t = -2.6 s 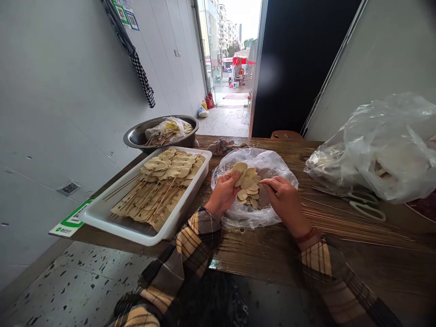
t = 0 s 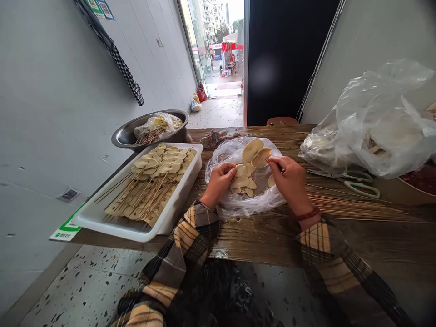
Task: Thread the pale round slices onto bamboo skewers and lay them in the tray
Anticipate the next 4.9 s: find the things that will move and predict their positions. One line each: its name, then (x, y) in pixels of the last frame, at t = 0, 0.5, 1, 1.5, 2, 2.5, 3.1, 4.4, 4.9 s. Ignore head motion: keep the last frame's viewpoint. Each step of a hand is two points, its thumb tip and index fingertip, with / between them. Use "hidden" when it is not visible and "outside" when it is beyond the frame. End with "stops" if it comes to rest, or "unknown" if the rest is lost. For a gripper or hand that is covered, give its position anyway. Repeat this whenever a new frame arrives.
bamboo skewer with pale slices: (258, 155) (258, 155) (257, 155) (255, 158) (247, 169) stops
pale round slice: hidden hidden (235, 169) (228, 168) (218, 160) (218, 160) (222, 162) stops
left hand: (239, 170)/(238, 171) (242, 184)/(242, 179) (238, 189)/(241, 182) (228, 163)/(229, 167) (219, 160)/(217, 158) (219, 160)/(217, 159) (226, 163)/(224, 162) stops
right hand: (269, 163)/(266, 163) (270, 163)/(265, 163) (269, 163)/(265, 163) (267, 165)/(263, 166) (260, 174)/(256, 173) stops

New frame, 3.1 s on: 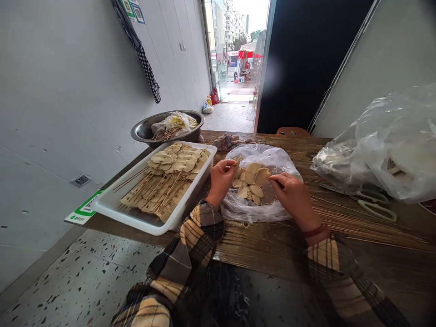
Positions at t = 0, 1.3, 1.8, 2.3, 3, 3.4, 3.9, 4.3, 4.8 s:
pale round slice: (235, 165) (236, 165) (238, 165) (240, 165) (240, 165) (237, 165) (238, 165) (241, 166) (244, 166)
left hand: (239, 166)/(238, 165) (236, 166)/(234, 163) (238, 166)/(237, 164) (240, 165)/(240, 161) (243, 165)/(244, 163) (242, 166)/(241, 164) (244, 166)/(245, 166) (247, 167)/(248, 166) (249, 168)/(251, 167)

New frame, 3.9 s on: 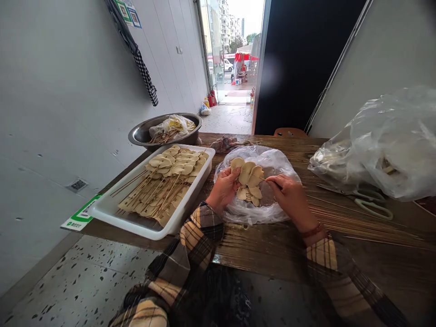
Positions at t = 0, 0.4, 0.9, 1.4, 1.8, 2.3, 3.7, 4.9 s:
bamboo skewer with pale slices: (251, 175) (253, 175) (255, 175) (256, 173) (265, 165) (264, 165) (256, 176) (254, 177)
pale round slice: (237, 167) (240, 168) (243, 168) (244, 168) (254, 156) (253, 157) (245, 172) (244, 172)
pale round slice: hidden hidden hidden hidden hidden (245, 174) (229, 165) (231, 167)
left hand: (242, 169)/(243, 168) (245, 169)/(246, 168) (248, 170)/(249, 169) (250, 171)/(250, 168) (254, 192)/(260, 189) (253, 183)/(252, 188) (229, 164)/(229, 163) (230, 166)/(232, 165)
right hand: (269, 182)/(264, 184) (269, 182)/(264, 184) (267, 182)/(263, 183) (269, 179)/(266, 181) (280, 173)/(275, 174) (278, 174)/(273, 175) (271, 182)/(268, 183) (270, 183)/(267, 183)

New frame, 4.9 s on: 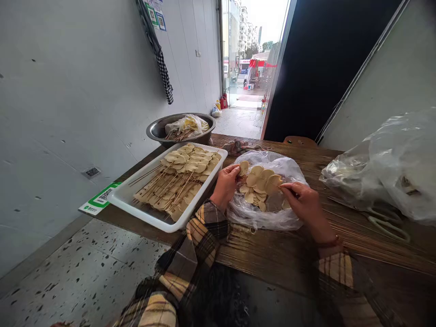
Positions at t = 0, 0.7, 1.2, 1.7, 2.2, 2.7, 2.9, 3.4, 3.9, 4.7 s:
bamboo skewer with pale slices: (266, 181) (265, 180) (267, 180) (265, 180) (263, 178) (261, 179) (260, 179) (260, 179) (262, 178) (252, 177)
pale round slice: (255, 175) (255, 175) (256, 175) (255, 174) (255, 173) (252, 175) (251, 175) (253, 175) (255, 172) (244, 170)
pale round slice: (243, 169) (242, 169) (245, 168) (246, 169) (247, 166) (244, 169) (245, 169) (247, 170) (248, 168) (234, 165)
left hand: (243, 168)/(244, 167) (243, 168)/(243, 167) (245, 169)/(245, 166) (246, 170)/(248, 166) (247, 165)/(247, 164) (248, 167)/(248, 169) (249, 167)/(247, 169) (251, 168)/(251, 172) (256, 171)/(257, 168) (238, 161)/(244, 160)

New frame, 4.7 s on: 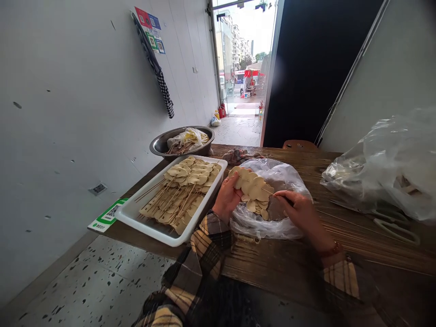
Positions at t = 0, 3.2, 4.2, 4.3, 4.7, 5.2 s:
bamboo skewer with pale slices: (253, 185) (187, 173) stops
bare bamboo skewer: hidden hidden hidden hidden (337, 192) (277, 183)
left hand: (239, 172)/(244, 169) (254, 180)/(260, 181) (257, 176)/(258, 176) (256, 176)/(258, 176) (256, 182)/(257, 181) (257, 199)/(263, 198)
right hand: (277, 198)/(273, 198) (225, 180)/(233, 187) (331, 208)/(331, 210) (330, 209)/(330, 211) (345, 193)/(344, 193) (285, 188)/(276, 184)

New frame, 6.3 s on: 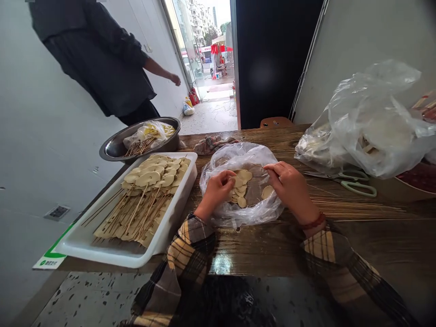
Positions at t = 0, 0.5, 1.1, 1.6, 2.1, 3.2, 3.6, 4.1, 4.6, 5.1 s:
bare bamboo skewer: (258, 167) (260, 168) (262, 169) (262, 169) (258, 173) (257, 177) (257, 176) (256, 177) (256, 176) (253, 174)
pale oval slice: (267, 192) (267, 192) hidden hidden (250, 185) (238, 177) (237, 170) (257, 203) stops
left hand: (235, 179)/(236, 178) (265, 195)/(262, 191) (275, 190)/(273, 183) (277, 187)/(275, 183) (255, 185)/(247, 183) (234, 181)/(235, 175) (234, 174)/(236, 171) (233, 179)/(235, 176) (247, 192)/(252, 190) (240, 179)/(239, 179)
right hand: (268, 172)/(262, 170) (269, 171)/(262, 170) (271, 170)/(265, 170) (272, 170)/(266, 168) (268, 173)/(262, 172) (265, 180)/(262, 180) (265, 179)/(262, 179) (265, 179)/(261, 179) (264, 179)/(260, 179) (262, 176)/(258, 177)

